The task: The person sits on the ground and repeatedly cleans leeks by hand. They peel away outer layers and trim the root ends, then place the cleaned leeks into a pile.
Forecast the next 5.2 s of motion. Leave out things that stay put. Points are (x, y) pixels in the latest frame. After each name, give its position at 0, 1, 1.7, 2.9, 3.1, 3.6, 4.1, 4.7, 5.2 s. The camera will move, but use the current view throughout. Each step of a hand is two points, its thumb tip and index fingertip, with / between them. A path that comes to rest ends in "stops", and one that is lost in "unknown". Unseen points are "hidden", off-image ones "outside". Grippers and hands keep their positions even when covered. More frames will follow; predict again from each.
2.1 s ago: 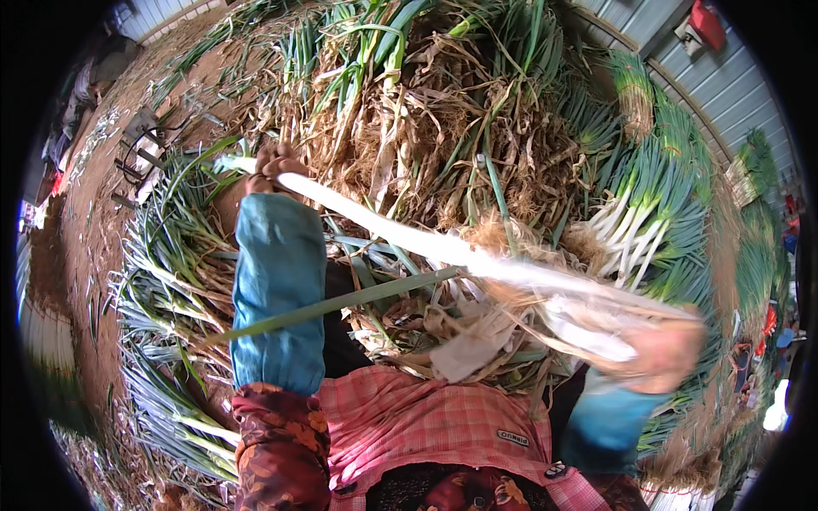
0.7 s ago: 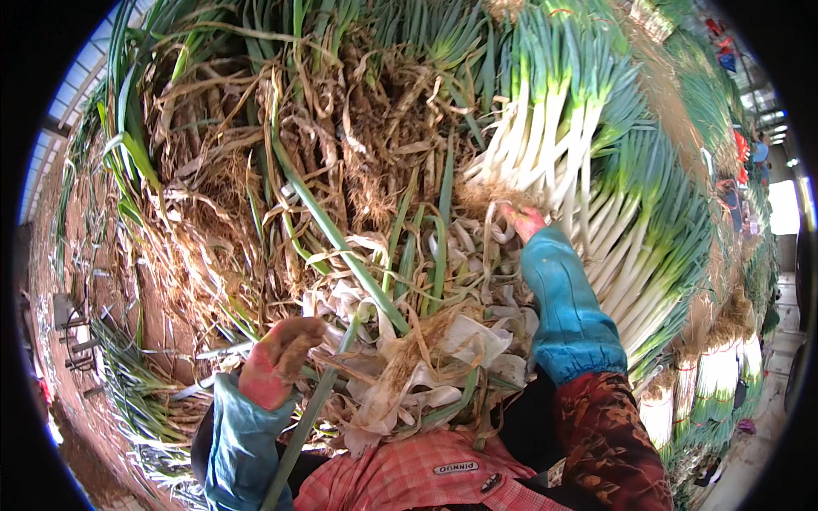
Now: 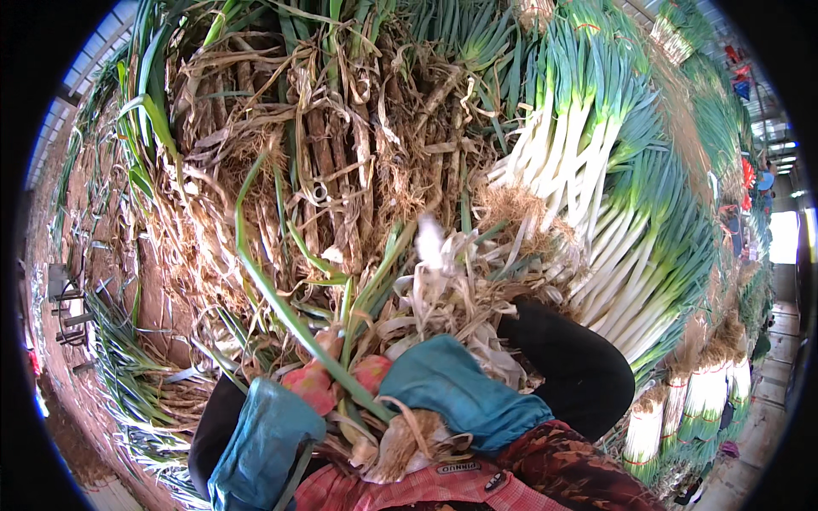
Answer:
leek: hidden (466, 88) (427, 136) (216, 365) (183, 361) (139, 395) (134, 336) (169, 168) (142, 333)
left hand: (352, 393)/(332, 360) (344, 365)/(328, 323) outside/(421, 477) (163, 445)/(168, 389) (131, 412)/(147, 384) (95, 430)/(93, 404) (111, 472)/(100, 443) (131, 364)/(162, 331) (81, 434)/(94, 357)
right hand: (361, 370)/(363, 364) (444, 103)/(447, 109) (434, 360)/(425, 307) (190, 423)/(184, 411) (273, 408)/(272, 410) (451, 367)/(440, 338) (419, 436)/(415, 406) (452, 466)/(450, 438) (439, 420)/(457, 412)

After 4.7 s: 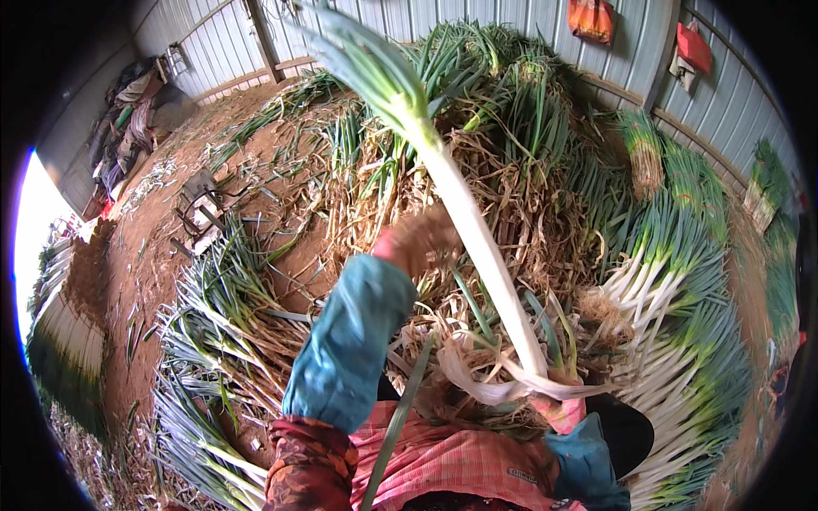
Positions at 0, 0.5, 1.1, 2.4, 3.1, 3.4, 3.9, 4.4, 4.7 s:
leek: (445, 176) (397, 222) (433, 266) (380, 279) (334, 263) (263, 313) (164, 439) (233, 411) (233, 411)
left hand: (434, 207)/(449, 215) (357, 193)/(391, 193) (392, 231)/(450, 217) (327, 230)/(341, 234) (267, 241)/(280, 243) (196, 268)/(214, 265) (167, 395)/(174, 394) (241, 275)/(249, 269) (480, 298)/(481, 300)
right hand: (529, 398)/(535, 377) (522, 384)/(535, 385) (473, 298)/(464, 298) (548, 407)/(532, 415) (582, 374)/(587, 356) (413, 377)/(396, 323) (550, 340)/(546, 337) (537, 322)/(535, 316) (552, 299)/(553, 292)

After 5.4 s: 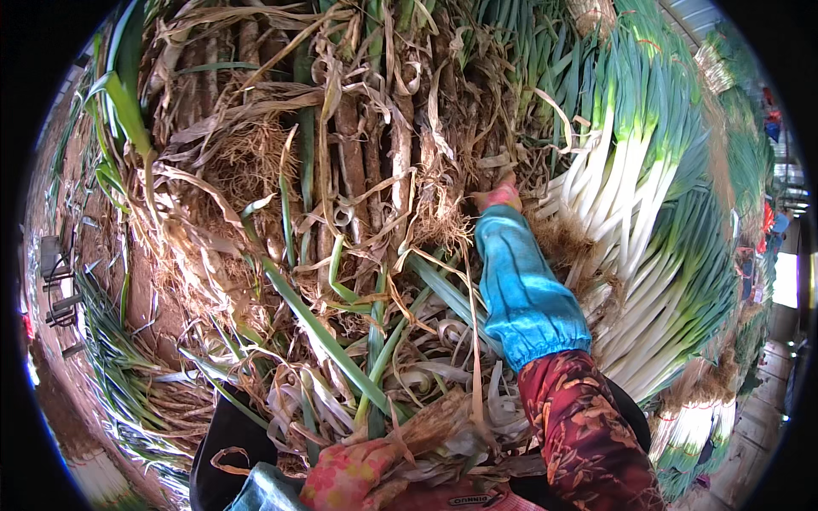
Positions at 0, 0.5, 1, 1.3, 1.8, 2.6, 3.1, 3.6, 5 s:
leek: (498, 147) (531, 140) (577, 354) (441, 462) (259, 508) (127, 467) (137, 431) (97, 385) (211, 500)
left hand: (398, 480)/(401, 447) (383, 473)/(377, 442) (443, 414)/(445, 364) (183, 474)/(343, 286) (216, 492)/(224, 452) (82, 448)/(77, 427) (104, 437)/(105, 423) outside/(190, 451) (148, 497)/(138, 448)
right hand: (471, 198)/(511, 178) (517, 199)/(509, 201) (491, 492)/(506, 450) outside/(495, 486) outside (477, 488)/(478, 467) (403, 488)/(409, 468) outside/(417, 504) outside

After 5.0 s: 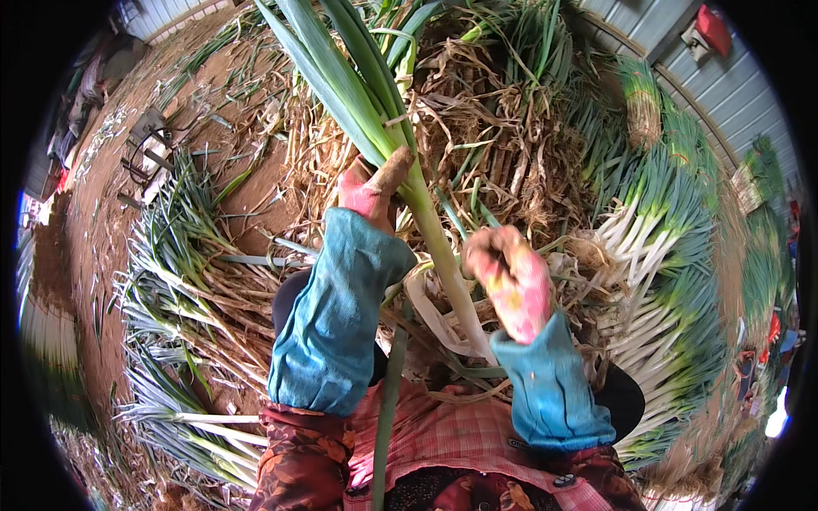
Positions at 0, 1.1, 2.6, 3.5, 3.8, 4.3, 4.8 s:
leek: (422, 204) (420, 219) (393, 202) (370, 194) (368, 189) (357, 204) (364, 244)
left hand: (404, 157)/(402, 150) (385, 193)/(432, 181) (345, 146)/(363, 131) (307, 144)/(346, 135) (286, 145)/(317, 129) (305, 155)/(320, 158) (296, 181)/(303, 182)
right hand: (468, 272)/(471, 250) (477, 295)/(457, 277) (596, 246)/(586, 243) (623, 259)/(620, 252) (580, 247)/(565, 244) (496, 328)/(493, 306) (585, 398)/(557, 383)

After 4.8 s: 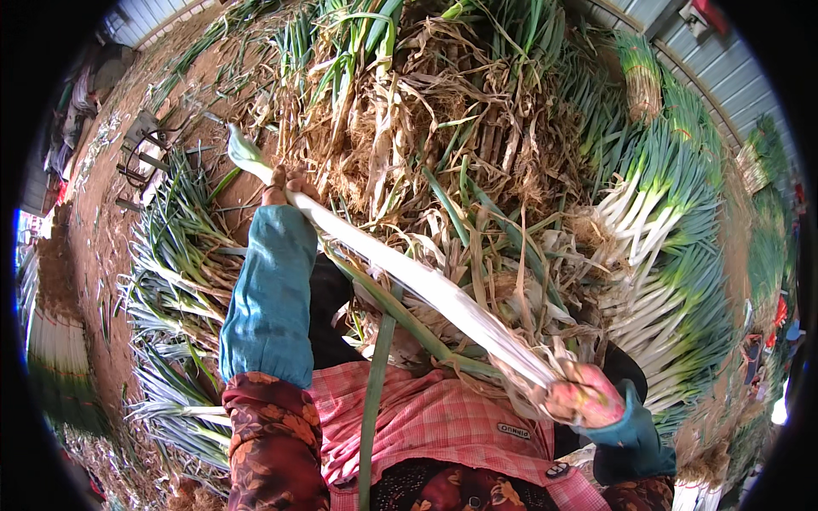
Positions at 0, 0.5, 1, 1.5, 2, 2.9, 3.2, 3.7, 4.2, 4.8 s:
leek: (339, 230) (333, 230) (364, 224) (378, 225) (356, 243) (476, 254) (503, 268) (454, 274) (352, 250) (479, 251)
left hand: (278, 172)/(284, 172) (264, 176)/(272, 181) (306, 191)/(314, 195) (353, 208)/(368, 200) (344, 250)/(343, 214) (443, 208)/(473, 198) (543, 251)/(551, 212) (512, 321)/(529, 259) (260, 244)/(273, 202) (412, 187)/(436, 185)
right hand: (573, 386)/(546, 369) (608, 427)/(590, 417) (515, 299)/(533, 234) (569, 270)/(567, 278) (565, 297)/(570, 294) (644, 380)/(663, 360) (586, 356)/(616, 315) (590, 319)/(594, 319) (719, 319)/(709, 307) (636, 334)/(648, 322)

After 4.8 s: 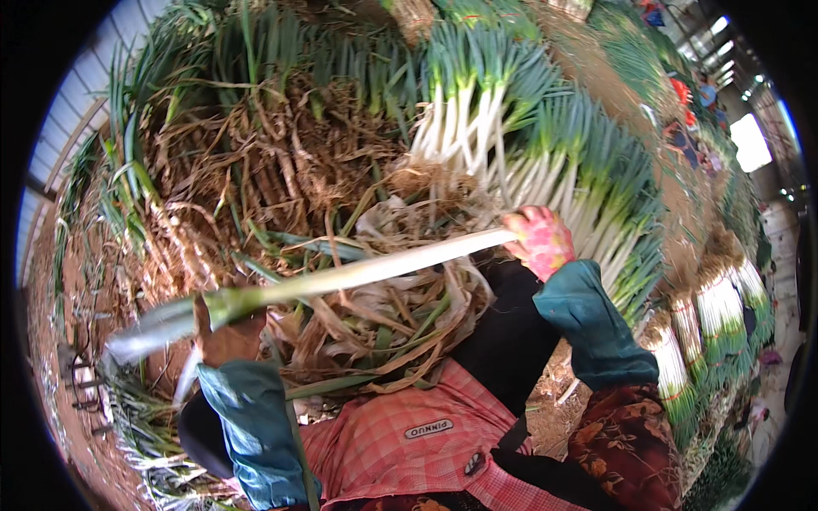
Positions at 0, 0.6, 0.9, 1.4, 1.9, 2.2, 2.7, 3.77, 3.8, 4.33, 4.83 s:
leek: (326, 280) (575, 207) hidden hidden hidden hidden hidden hidden hidden hidden hidden
leek: hidden hidden hidden hidden (363, 136) (367, 126) (381, 110) (271, 244) (261, 252) (201, 300) (195, 323)
leek with dry brown skin: hidden hidden hidden hidden hidden (353, 133) (358, 122) (225, 268) stops
left hand: (202, 299)/(223, 278) (283, 281)/(294, 276) (294, 286)/(304, 286) (299, 330)/(302, 308) (300, 311)/(304, 294) (299, 325)/(303, 304) (305, 336)/(304, 314) (231, 259)/(262, 246) (226, 258)/(258, 243) (160, 293)/(177, 268) (155, 320)/(179, 281)
right hand: (513, 243)/(516, 223) (541, 235)/(542, 244) (423, 162)/(423, 165) (362, 167)/(373, 165) (360, 160)/(375, 155) (363, 154)/(375, 153) (406, 141)/(404, 145) (347, 368)/(333, 335) (346, 377)/(330, 344) (268, 307)/(259, 286) (232, 331)/(233, 320)

